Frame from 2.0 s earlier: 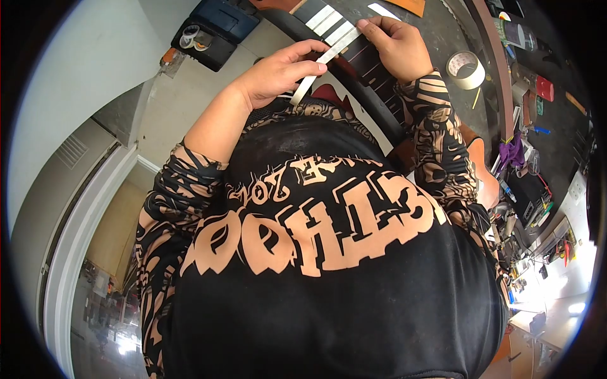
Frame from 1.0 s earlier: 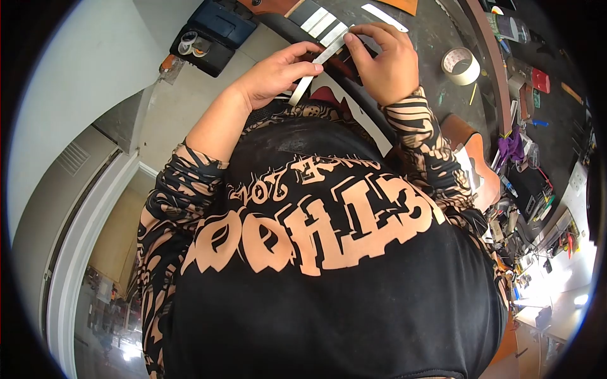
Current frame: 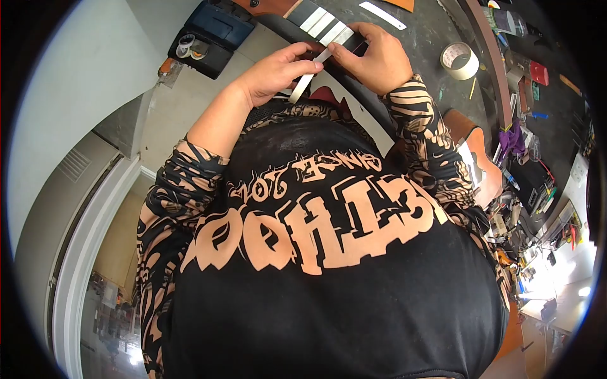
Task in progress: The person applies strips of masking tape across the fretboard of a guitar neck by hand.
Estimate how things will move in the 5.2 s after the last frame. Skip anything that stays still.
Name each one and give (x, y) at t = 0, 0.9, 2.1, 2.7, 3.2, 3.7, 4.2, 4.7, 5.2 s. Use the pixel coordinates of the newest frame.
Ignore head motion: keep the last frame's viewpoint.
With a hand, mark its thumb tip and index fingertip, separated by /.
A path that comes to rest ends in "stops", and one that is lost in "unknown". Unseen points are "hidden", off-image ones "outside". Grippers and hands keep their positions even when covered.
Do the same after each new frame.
narrow masking tape roll: (299, 90) (297, 88) (298, 94) (293, 94) (279, 96) (274, 92) (280, 80) (302, 78) (323, 84)
flat metal blade: (382, 15) (382, 15) (379, 51) (375, 48) (383, 15) outside stops
left hand: (319, 66)/(325, 57) (318, 64)/(322, 56) (314, 73)/(321, 63) (311, 73)/(320, 63) (290, 76)/(301, 63) (283, 72)/(295, 62) (293, 63)/(305, 51) (321, 78)/(335, 54) (322, 116)/(342, 63)
right hand: (334, 49)/(350, 34) (319, 53)/(349, 31) (377, 55)/(378, 42) (347, 82)/(340, 71) (374, 29)/(379, 19) (334, 40)/(352, 12) (360, 45)/(374, 18) (381, 53)/(415, 28) (346, 68)/(353, 63)

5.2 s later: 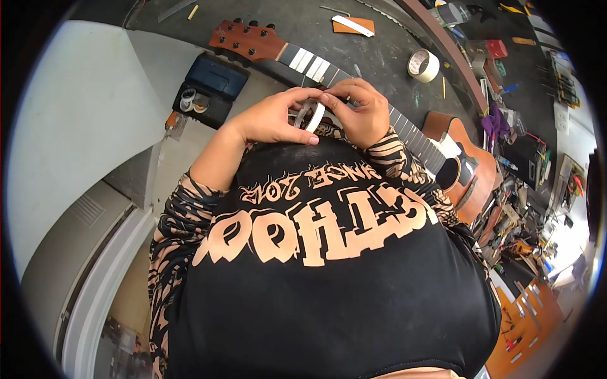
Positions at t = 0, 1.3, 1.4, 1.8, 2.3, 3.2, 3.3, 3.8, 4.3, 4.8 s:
narrow masking tape roll: (310, 116) (285, 128) stops
left hand: (314, 142)/(323, 96) (303, 91)/(305, 95) stops
right hand: (325, 99)/(330, 93) (315, 60)/(320, 58) (315, 59)/(321, 58) (315, 59)/(321, 58) (316, 58)/(321, 57) (316, 58)/(321, 59) (317, 57)/(321, 58) (319, 58)/(323, 59) stops

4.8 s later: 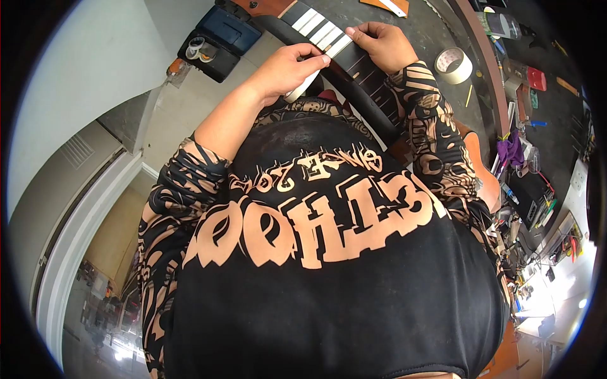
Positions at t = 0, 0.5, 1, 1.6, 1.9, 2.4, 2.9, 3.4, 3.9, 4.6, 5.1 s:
narrow masking tape roll: (296, 93) (298, 91) (299, 89) (306, 89) (319, 83) hidden hidden hidden (312, 95) (304, 100) (303, 101)
flat metal blade: (392, 6) (392, 6) (392, 6) (392, 6) (392, 6) (392, 6) (380, 5) (368, 5) (378, 2) (362, 76) (343, 73)
left hand: (328, 60)/(326, 65) (332, 61)/(328, 64) (329, 62)/(328, 67) (331, 69)/(335, 68) (339, 74)/(336, 64) (334, 73)/(333, 58) (332, 88)/(329, 70) (324, 88)/(327, 67) (331, 98)/(337, 76) (326, 93)/(333, 75) (325, 95)/(331, 75)
right hand: (346, 31)/(352, 35) (352, 28)/(356, 30) (348, 37)/(350, 37) (333, 60)/(355, 53) (356, 49)/(372, 51) outside (367, 3)/outside (375, 5)/outside (384, 8)/(392, 9) (346, 84)/(345, 75) (341, 81)/(339, 72)

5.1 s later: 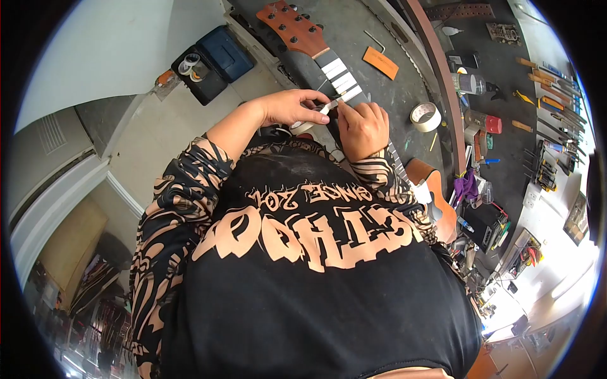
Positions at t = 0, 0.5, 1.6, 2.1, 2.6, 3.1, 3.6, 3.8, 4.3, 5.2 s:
narrow masking tape roll: (304, 125) (267, 129) (229, 274) (241, 298) (244, 297) (245, 293) (243, 294) (240, 294) (237, 282) (319, 184)
flat metal blade: (368, 99) (382, 87) hidden hidden hidden hidden hidden hidden hidden hidden
left hand: (327, 122)/(330, 108) (279, 118)/(282, 102) (224, 278)/(214, 264) (235, 305)/(226, 293) (239, 304)/(229, 292) (240, 299)/(230, 287) (238, 299)/(229, 288) (235, 300)/(225, 288) (244, 292)/(223, 270) (331, 208)/(328, 162)
right hand: (342, 112)/(342, 104) (389, 86)/(392, 81) (234, 194)/(228, 172) (227, 229)/(216, 215) (225, 224)/(217, 208) (226, 219)/(218, 202) (228, 213)/(223, 194) (235, 206)/(230, 186) (249, 235)/(241, 218) (335, 184)/(335, 168)

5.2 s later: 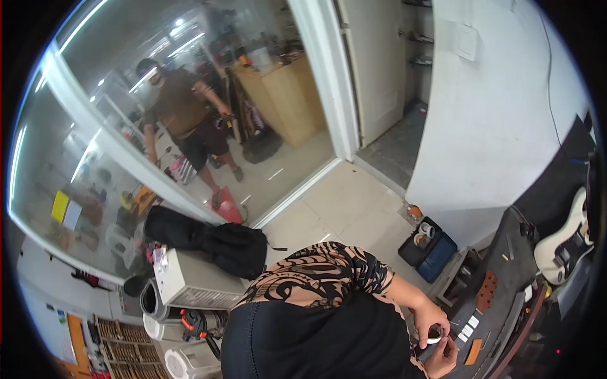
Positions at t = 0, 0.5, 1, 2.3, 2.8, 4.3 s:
narrow masking tape roll: (433, 334) (434, 312) (434, 332) (445, 346) (438, 331) (437, 331)
left hand: (418, 348)/(440, 336) (418, 314)/(442, 322) (434, 342)/(436, 342) (462, 345)/(457, 348) (453, 341)/(449, 337) (454, 339)/(446, 343)
right hand: (446, 338)/(447, 337) (439, 325)/(442, 326) (457, 357)/(456, 360) (466, 352)/(462, 354) (468, 346)/(464, 349) (467, 345)/(462, 348)

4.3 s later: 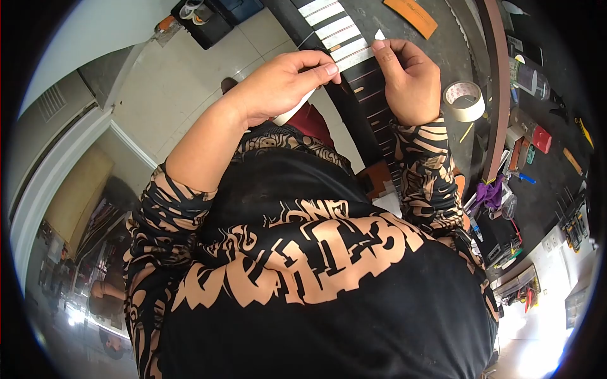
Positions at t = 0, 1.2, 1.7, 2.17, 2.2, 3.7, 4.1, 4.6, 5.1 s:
narrow masking tape roll: (289, 111) (288, 112) (287, 112) (287, 112) (287, 111) (287, 101) (287, 95) (294, 92) (300, 97)
left hand: (334, 71)/(335, 85) (334, 71)/(336, 83) (334, 70)/(338, 83) (333, 70)/(335, 85) (333, 70)/(335, 85) (339, 69)/(335, 82) (342, 65)/(336, 74) (348, 68)/(334, 87) (337, 86)/(337, 78)
right hand: (375, 43)/(378, 47) (377, 43)/(378, 46) (377, 43)/(378, 46) (376, 42)/(378, 46) (376, 42)/(378, 45) (377, 42)/(380, 37) (371, 54)/(380, 47) (346, 59)/(379, 50) (373, 43)/(371, 44)

